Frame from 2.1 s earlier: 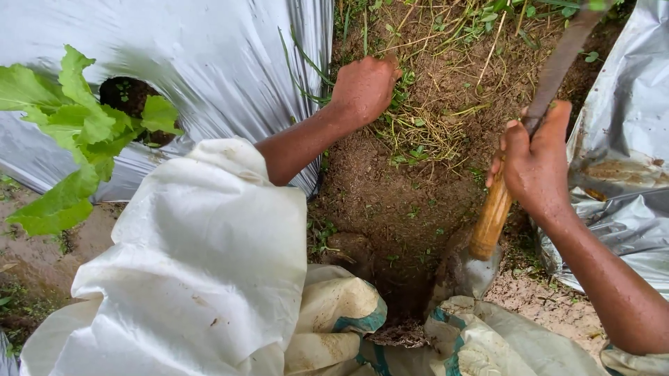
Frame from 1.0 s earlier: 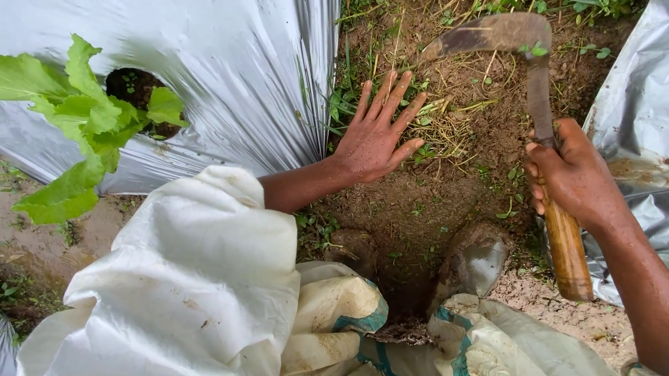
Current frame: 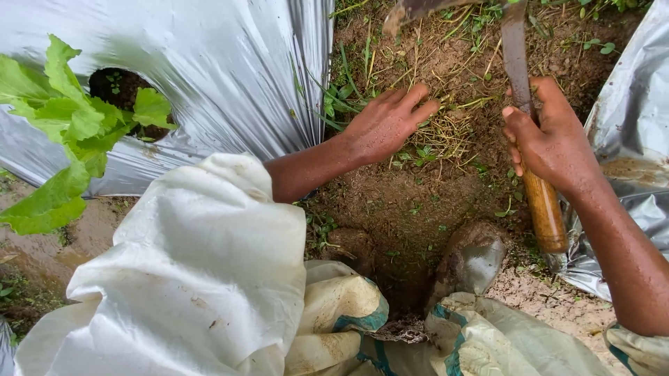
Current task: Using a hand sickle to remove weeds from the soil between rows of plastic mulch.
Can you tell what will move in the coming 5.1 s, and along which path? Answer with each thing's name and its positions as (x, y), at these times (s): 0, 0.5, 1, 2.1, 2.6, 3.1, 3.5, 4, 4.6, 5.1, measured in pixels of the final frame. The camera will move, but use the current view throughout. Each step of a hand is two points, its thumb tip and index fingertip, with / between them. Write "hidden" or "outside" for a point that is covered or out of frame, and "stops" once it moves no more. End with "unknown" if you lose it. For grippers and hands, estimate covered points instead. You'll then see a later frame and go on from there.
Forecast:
hand sickle with wooden handle: (521, 89) (532, 127) (509, 119) (664, 101) outside (603, 99) (630, 89) (587, 86) (599, 91) (577, 86)
bunch of green grass blades: hidden hidden hidden outside (428, 124) (402, 119) stops
left hand: (408, 115)/(433, 103) (431, 138)/(434, 90) (430, 142)/(435, 98) (491, 11)/outside (496, 37)/(462, 42) (416, 30)/(435, 4) (388, 77)/(406, 52) (392, 73)/(405, 52) (389, 63)/(397, 52) (388, 64)/(399, 42)
right hand: (508, 111)/(514, 102) (529, 161)/(532, 159) (509, 154)/(511, 149) (623, 127)/(640, 115) outside (569, 130)/(581, 116) (602, 102)/(622, 88) (566, 110)/(576, 94) (571, 99)/(585, 98) (543, 103)/(559, 101)

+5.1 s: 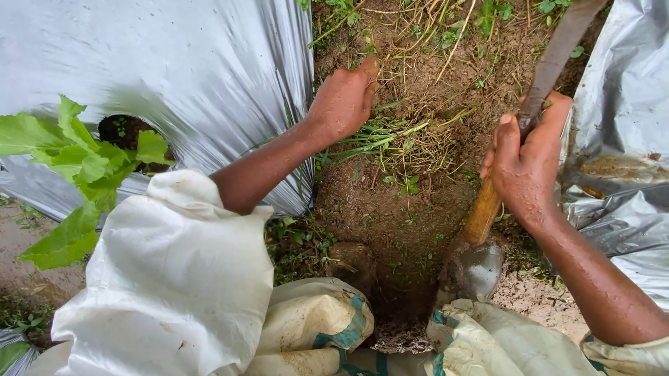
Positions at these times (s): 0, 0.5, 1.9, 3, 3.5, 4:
hand sickle with wooden handle: (536, 96) (502, 102) (588, 103) (562, 116) (555, 153) (528, 132)
left hand: (369, 85)/(377, 65) (372, 84)/(378, 75) (446, 164)/(465, 122) (425, 159)/(431, 116) (430, 148)/(432, 101) (430, 149)/(428, 111)
right hand: (508, 114)/(522, 110) (488, 136)/(499, 131) (562, 121)/(579, 112) (546, 153)/(554, 138) (546, 190)/(550, 187) (518, 159)/(524, 158)

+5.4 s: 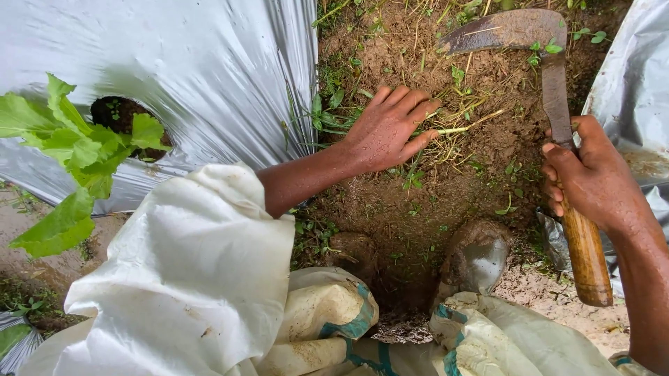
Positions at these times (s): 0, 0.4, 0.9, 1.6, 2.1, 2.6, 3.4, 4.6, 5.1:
hand sickle with wooden handle: (558, 115) (548, 135) (582, 137) (552, 119) (546, 137) (574, 115) (530, 129) (618, 89) (659, 46)
left hand: (437, 134)/(438, 102) (435, 138)/(441, 98) (436, 140)/(442, 101) (444, 150)/(449, 108) (440, 151)/(447, 111) (441, 158)/(448, 112) (438, 155)/(446, 117) (450, 123)/(448, 93) outside
right hand: (546, 148)/(556, 143) (545, 170)/(547, 164) (569, 172)/(577, 171) (541, 154)/(545, 147) (540, 170)/(547, 170) (558, 153)/(565, 139) (525, 165)/(532, 165) (581, 122)/(601, 100) (615, 68)/(651, 39)

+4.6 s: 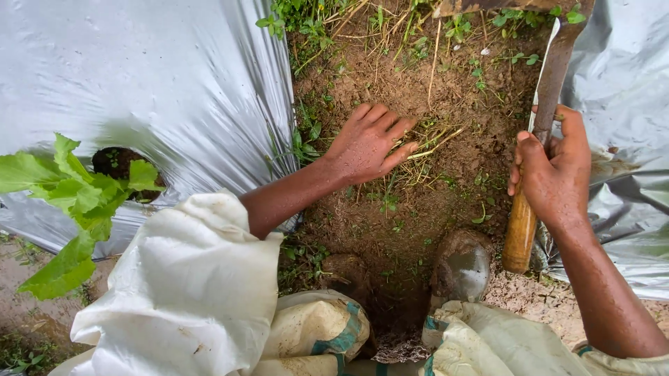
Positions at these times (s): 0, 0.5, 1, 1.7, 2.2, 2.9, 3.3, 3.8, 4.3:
hand sickle with wooden handle: (547, 104) (569, 68) (569, 60) (558, 70) (567, 58) (588, 73) (618, 77) (642, 89) (631, 94)
bunch of long-stemmed weeds: (397, 23) (397, 23) (397, 23) outside (431, 2) (413, 46) (427, 147) (395, 150) (404, 165)
left hand: (415, 145)/(411, 119) (475, 27)/outside (434, 19)/outside (385, 10)/(384, 10) (426, 20)/(394, 27) (397, 81)/(371, 94) (384, 169)/(373, 158) (362, 162)/(356, 134) (398, 129)/(374, 109)
right hand: (523, 135)/(536, 115) (539, 88)/(561, 64) (547, 77)/(563, 55) (536, 88)/(549, 70) (537, 69)/(551, 53) (562, 93)/(580, 74) (590, 93)/(606, 71) (613, 105)/(625, 67) (607, 105)/(618, 69)

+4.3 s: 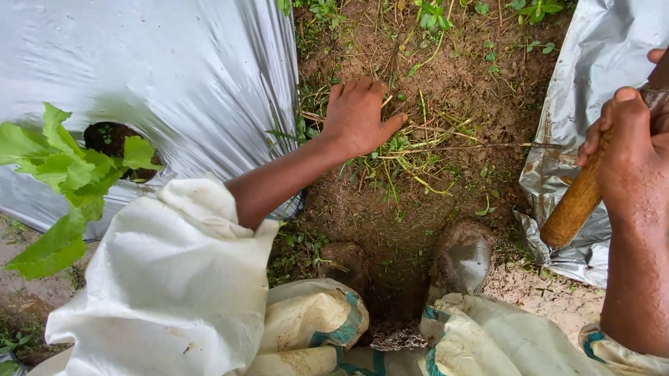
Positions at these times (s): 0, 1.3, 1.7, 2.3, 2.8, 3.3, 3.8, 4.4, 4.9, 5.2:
hand sickle with wooden handle: (655, 86) (637, 42) (624, 20) (603, 19) (589, 46) (590, 61) (578, 59) (602, 34) (603, 55) (573, 89)
bunch of leafy green weeds: hidden hidden hidden outside outside outside outside (438, 5) (434, 18) (427, 32)
right hand: (629, 96)/(644, 59) (604, 57)/(628, 36) (600, 41)/(619, 10) (586, 35)/(595, 8) (567, 67)/(582, 37) (562, 91)/(582, 60) (554, 89)/(568, 58) (565, 58)/(591, 23) (566, 79)/(587, 54) (555, 121)/(565, 90)

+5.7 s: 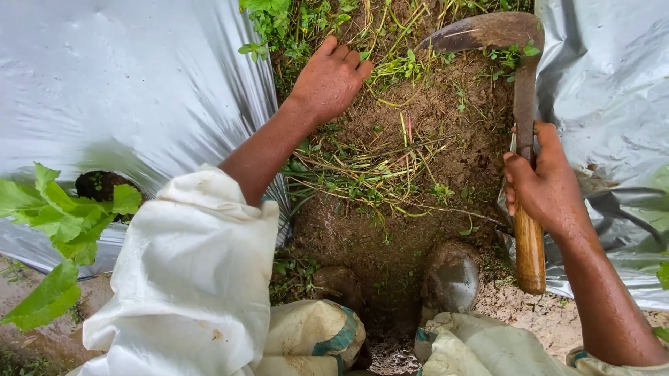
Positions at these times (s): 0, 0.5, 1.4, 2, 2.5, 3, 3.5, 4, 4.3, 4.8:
hand sickle with wooden handle: (525, 120) (517, 110) (509, 172) (503, 171) (547, 120) (539, 98) (468, 100) (487, 106) (465, 111) (474, 102)
bunch of leafy green weeds: (395, 67) (388, 71) (364, 139) (331, 132) stops
left hand: (358, 81)/(369, 62) (349, 88)/(353, 75) (341, 156)/(345, 122) (395, 190)/(403, 140) (402, 190)/(403, 139) (401, 184)/(401, 136) (395, 215)/(403, 139) (385, 163)/(404, 139) stops
right hand: (512, 154)/(515, 138) (508, 144)/(513, 127) (512, 216)/(511, 201) (506, 216)/(506, 206) (528, 158)/(532, 134) (524, 127)/(528, 97) (467, 131)/(465, 118) (483, 136)/(478, 121) (469, 138)/(470, 124) (470, 132)/(469, 121)

